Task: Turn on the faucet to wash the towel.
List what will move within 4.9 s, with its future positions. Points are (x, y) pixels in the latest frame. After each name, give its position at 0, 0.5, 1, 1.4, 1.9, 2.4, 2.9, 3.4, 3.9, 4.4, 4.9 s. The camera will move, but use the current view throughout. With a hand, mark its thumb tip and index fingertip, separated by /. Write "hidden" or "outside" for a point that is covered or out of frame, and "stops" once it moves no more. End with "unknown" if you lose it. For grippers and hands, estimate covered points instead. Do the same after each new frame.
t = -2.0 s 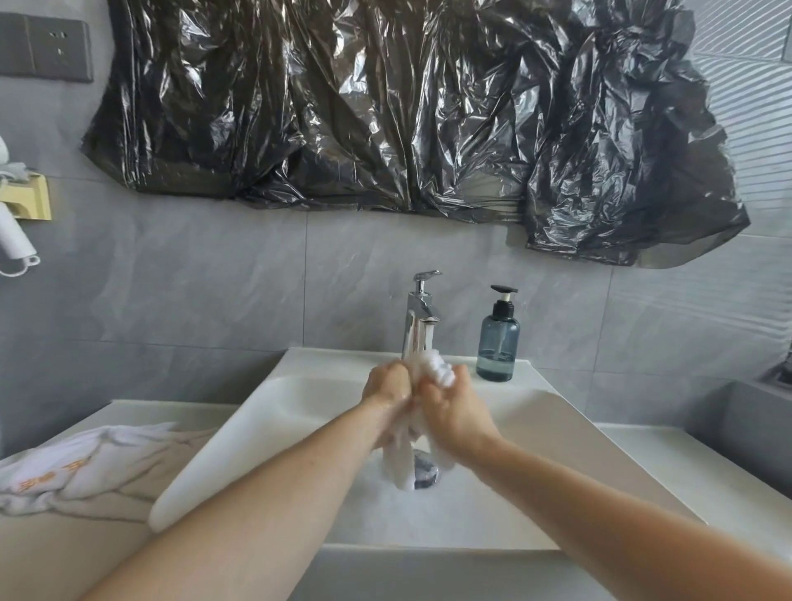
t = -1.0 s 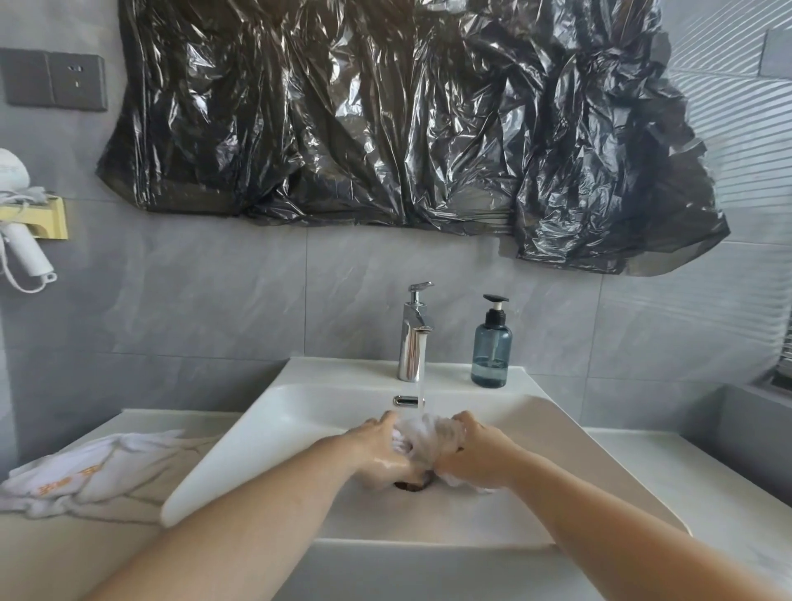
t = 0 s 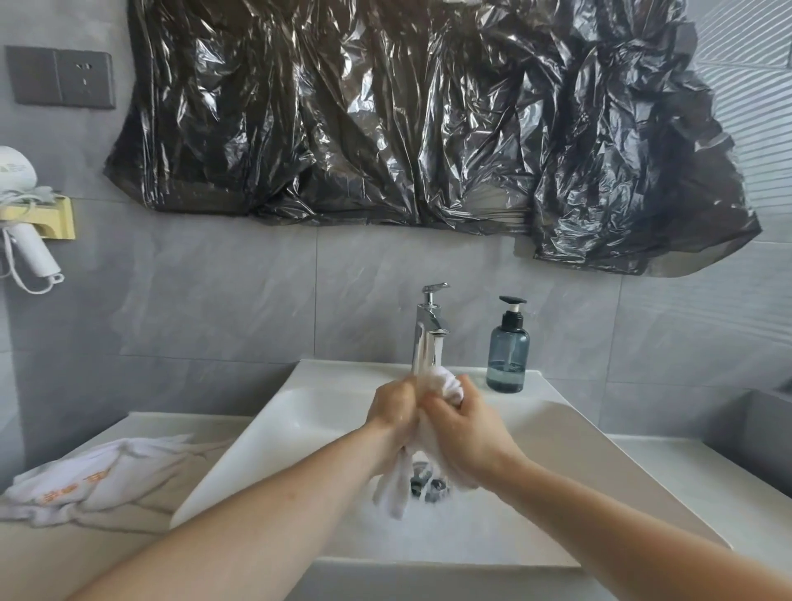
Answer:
wet white towel with orange lettering: (421, 436) (431, 422) (435, 435) (433, 466) (427, 442) (430, 420) (431, 425) (442, 433) (437, 487) (440, 471) (441, 476)
left hand: (439, 387)/(437, 402) (437, 378)/(440, 395) (432, 393)/(433, 408) (427, 407)/(410, 429) (421, 412)/(419, 428) (412, 371)/(419, 399) (428, 377)/(432, 396) (430, 380)/(422, 409) (424, 444)/(411, 440) (400, 468)/(412, 446) (429, 492)/(410, 452)
right hand: (430, 390)/(433, 400) (445, 383)/(440, 386) (451, 385)/(446, 390) (453, 423)/(462, 411) (456, 412)/(460, 423) (440, 388)/(454, 394) (447, 388)/(441, 393) (459, 401)/(464, 416) (464, 458)/(456, 443) (482, 463)/(476, 444) (472, 462)/(468, 448)

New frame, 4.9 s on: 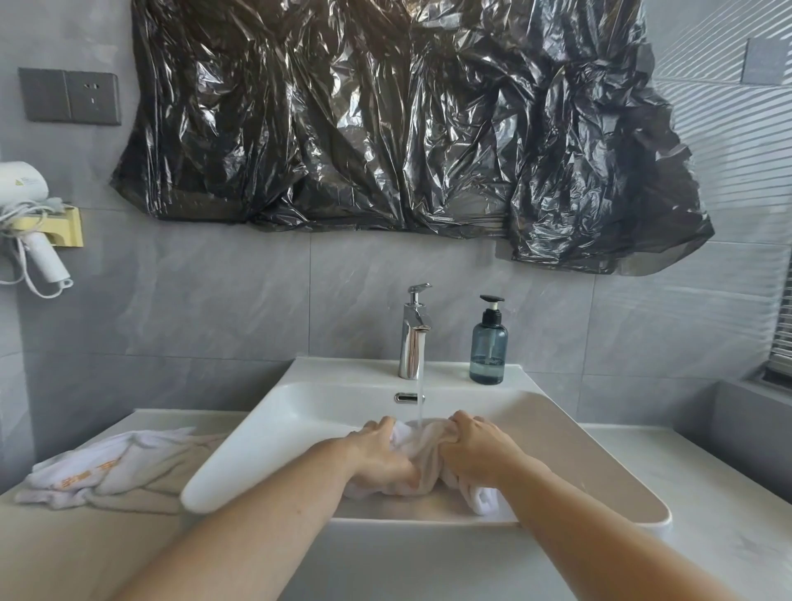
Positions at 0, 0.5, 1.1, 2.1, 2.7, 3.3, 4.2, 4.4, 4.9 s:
wet white towel with orange lettering: (423, 459) (422, 430) (419, 395) (420, 410) (416, 446) (417, 421) (420, 454) (423, 453) (419, 423)
left hand: (412, 472)/(397, 438) (402, 407)/(401, 418) (408, 364)/(418, 385) (399, 359)/(407, 384) (393, 432)/(392, 426) (418, 378)/(429, 390) (409, 406)/(390, 408) (415, 444)/(399, 409) (412, 367)/(422, 382)
right hand: (451, 445)/(449, 434) (454, 406)/(457, 413) (435, 361)/(441, 367) (428, 397)/(428, 397) (428, 433)/(437, 423) (447, 369)/(448, 380) (440, 421)/(444, 414) (432, 420)/(439, 409) (433, 384)/(442, 381)

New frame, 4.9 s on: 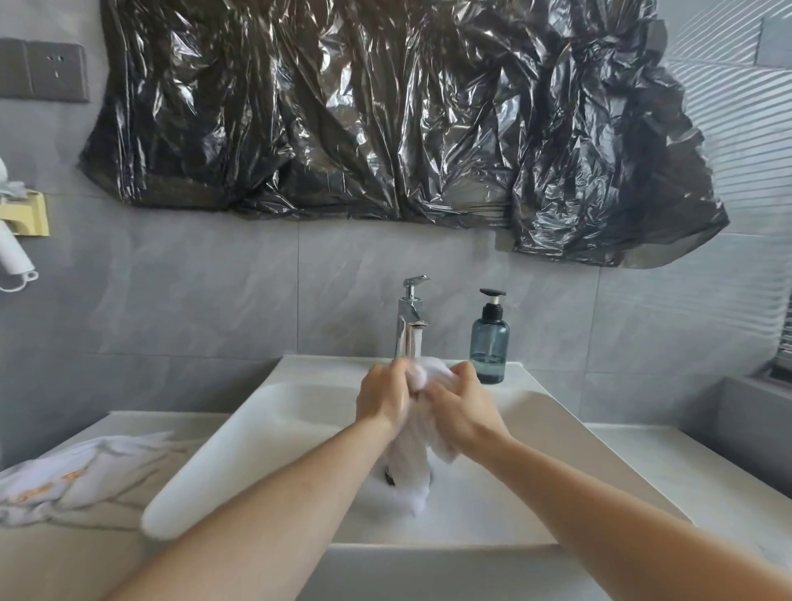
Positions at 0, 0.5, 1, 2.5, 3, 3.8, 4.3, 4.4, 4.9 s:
wet white towel with orange lettering: (416, 427) (402, 426) (411, 418) (415, 424) (420, 402) (409, 401) (421, 453) (423, 455) (412, 417)
left hand: (408, 366)/(419, 382) (394, 371)/(404, 385) (396, 351)/(413, 377) (402, 414)/(414, 381) (421, 354)/(435, 380) (390, 344)/(406, 365) (408, 411)/(396, 410) (415, 419)/(403, 406) (408, 377)/(401, 388)
right hand: (431, 385)/(441, 382) (411, 379)/(419, 384) (420, 383)/(428, 382) (404, 445)/(422, 399) (431, 371)/(433, 382) (424, 357)/(425, 369) (436, 429)/(443, 423) (428, 442)/(435, 420) (432, 387)/(434, 391)

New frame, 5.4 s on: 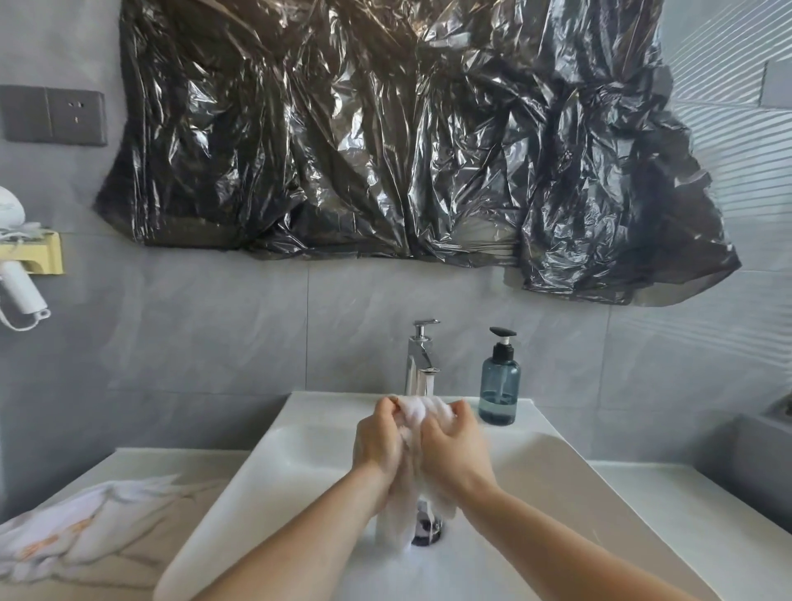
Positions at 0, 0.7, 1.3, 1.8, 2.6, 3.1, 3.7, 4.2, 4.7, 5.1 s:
wet white towel with orange lettering: (410, 462) (410, 468) (424, 500) (410, 487) (422, 468) (418, 484) (433, 507) (428, 453) (419, 471) (436, 479)
left hand: (394, 408)/(412, 431) (400, 410)/(406, 429) (416, 521)/(396, 476) (398, 413)/(416, 439) (409, 429)/(423, 443) (405, 427)/(419, 442) (404, 465)/(391, 484) (416, 405)/(432, 425) (413, 407)/(428, 421) (424, 418)/(431, 436)
right hand: (428, 421)/(430, 423) (428, 434)/(427, 433) (435, 495)/(445, 465) (418, 429)/(423, 440) (445, 419)/(443, 427) (437, 439)/(434, 450) (446, 488)/(450, 492) (450, 407)/(448, 415) (437, 431)/(431, 433) (452, 450)/(453, 458)

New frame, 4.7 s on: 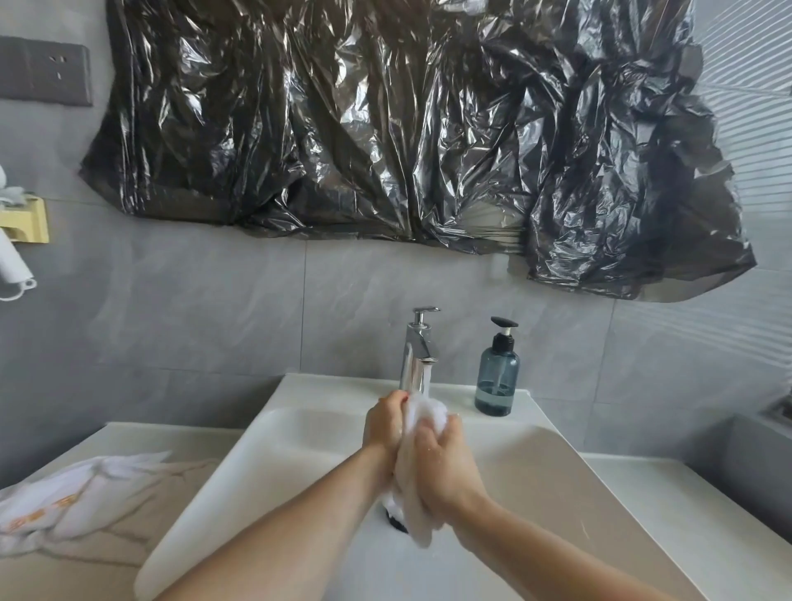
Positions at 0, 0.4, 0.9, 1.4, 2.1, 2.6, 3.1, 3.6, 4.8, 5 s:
wet white towel with orange lettering: (412, 461) (430, 469) (430, 490) (425, 500) (420, 453) (415, 445) (419, 448) (404, 461) (431, 456) (443, 461)
left hand: (409, 396)/(423, 410) (419, 408)/(425, 426) (407, 470)/(390, 470) (411, 499)/(390, 487) (414, 395)/(418, 419) (417, 410)/(426, 422) (416, 403)/(421, 416) (392, 391)/(403, 403) (424, 398)/(415, 418) (411, 442)/(393, 426)
right hand: (432, 423)/(426, 423) (447, 441)/(447, 449) (443, 496)/(450, 474) (439, 515)/(453, 492) (437, 423)/(444, 432) (435, 405)/(434, 412) (445, 410)/(440, 419) (423, 434)/(401, 435) (458, 425)/(459, 442) (475, 440)/(472, 443)

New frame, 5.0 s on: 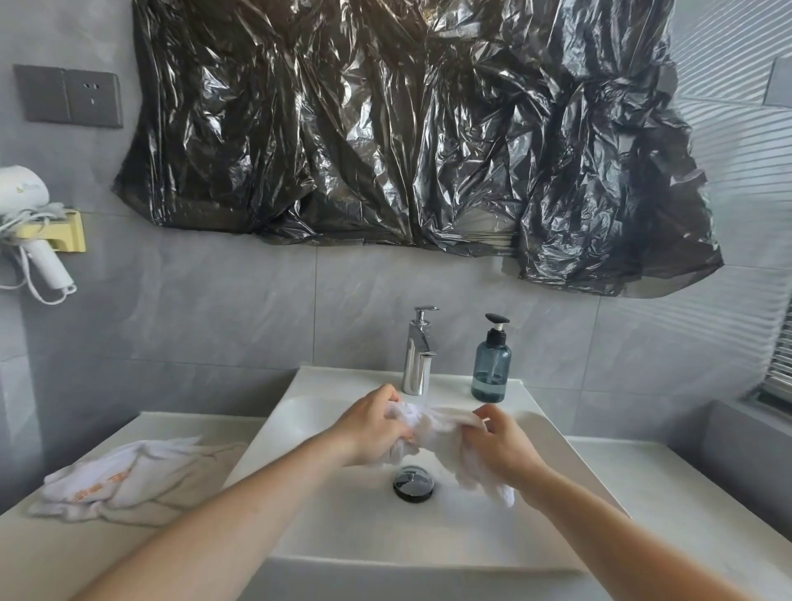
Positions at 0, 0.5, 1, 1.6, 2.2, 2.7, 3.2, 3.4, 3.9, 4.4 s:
wet white towel with orange lettering: (441, 441) (425, 452) (402, 515) (418, 483) (416, 493) (422, 494) (423, 466) (422, 467) (422, 478) (420, 475)
left hand: (413, 425)/(397, 412) (379, 381)/(376, 389) (363, 481)/(370, 466) (379, 425)/(373, 414) (394, 426)/(399, 414) (404, 445)/(406, 441) (423, 396)/(410, 399) (427, 401)/(410, 405) (412, 378)/(404, 389) (396, 379)/(401, 388)
right hand: (469, 423)/(466, 425) (478, 392)/(460, 388) (447, 506)/(468, 467) (462, 427)/(465, 418) (444, 450)/(449, 438) (456, 410)/(449, 400) (441, 391)/(442, 411) (443, 391)/(462, 414) (436, 399)/(459, 424) (441, 399)/(446, 410)

